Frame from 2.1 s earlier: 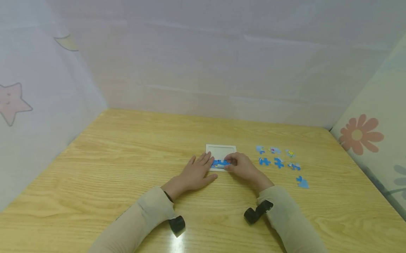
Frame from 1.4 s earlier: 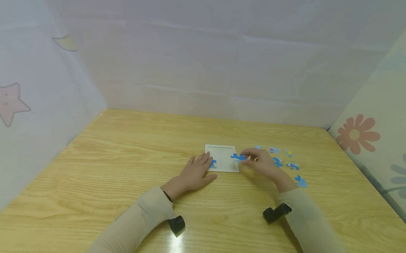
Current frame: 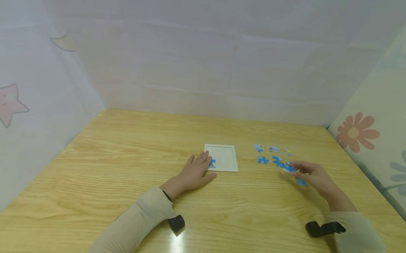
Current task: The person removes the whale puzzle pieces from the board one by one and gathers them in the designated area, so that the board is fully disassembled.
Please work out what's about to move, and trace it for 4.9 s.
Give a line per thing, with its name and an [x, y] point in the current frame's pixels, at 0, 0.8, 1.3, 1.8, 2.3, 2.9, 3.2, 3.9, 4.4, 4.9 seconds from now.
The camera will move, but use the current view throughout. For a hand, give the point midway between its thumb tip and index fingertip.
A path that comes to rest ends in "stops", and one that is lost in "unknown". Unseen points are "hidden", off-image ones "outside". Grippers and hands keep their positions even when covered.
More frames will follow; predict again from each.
blue puzzle edge piece: [287, 168] [289, 172] [287, 175] [284, 177] stops
right hand: [285, 168] [287, 172] [285, 176] [281, 176] [281, 176] [282, 168] [269, 159] [221, 154] [208, 161] [206, 162]

